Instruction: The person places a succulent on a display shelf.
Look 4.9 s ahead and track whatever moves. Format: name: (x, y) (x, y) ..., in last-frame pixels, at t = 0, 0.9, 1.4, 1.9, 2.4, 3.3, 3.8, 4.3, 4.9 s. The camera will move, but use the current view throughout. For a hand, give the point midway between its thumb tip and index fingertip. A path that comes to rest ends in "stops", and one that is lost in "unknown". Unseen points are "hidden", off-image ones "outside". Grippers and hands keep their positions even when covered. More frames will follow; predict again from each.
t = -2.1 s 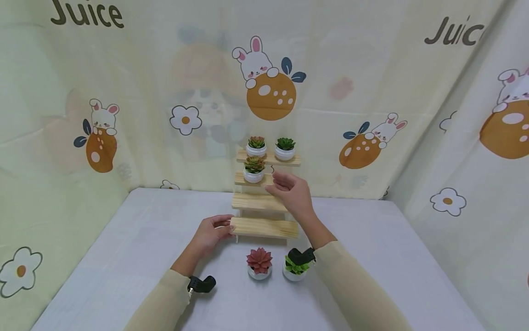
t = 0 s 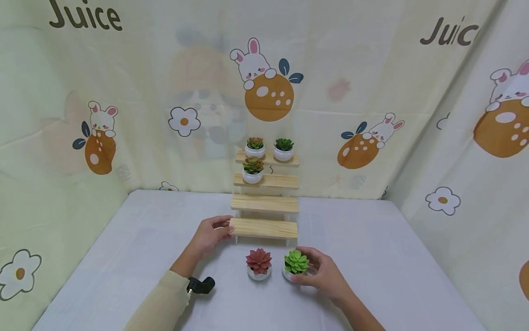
bright green succulent in white pot: (295, 266) (295, 266) (295, 264) (295, 251) (292, 236) (288, 208) (287, 191) (284, 178) (284, 173)
right hand: (302, 259) (301, 263) (301, 260) (301, 248) (300, 233) (296, 207) (295, 190) (291, 178) (292, 174)

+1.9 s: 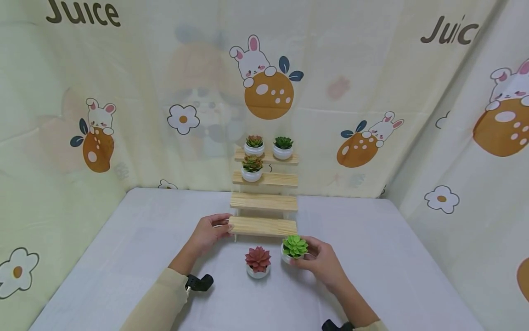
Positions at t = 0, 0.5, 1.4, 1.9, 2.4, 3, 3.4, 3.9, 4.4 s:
bright green succulent in white pot: (294, 250) (292, 234) (287, 207) (286, 190) (284, 177) (283, 172) stops
right hand: (300, 247) (299, 232) (295, 206) (295, 189) (290, 177) (291, 172) (292, 173) (297, 189) (278, 229)

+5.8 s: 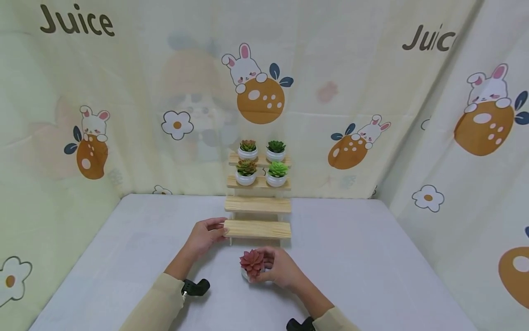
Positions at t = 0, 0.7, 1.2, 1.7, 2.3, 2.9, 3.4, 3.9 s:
red succulent in white pot: (252, 266) (252, 265) (252, 265) (252, 259) (252, 230) (248, 204) (245, 197) (244, 197)
right hand: (260, 263) (260, 264) (260, 263) (260, 256) (262, 228) (256, 205) (253, 198) (253, 197)

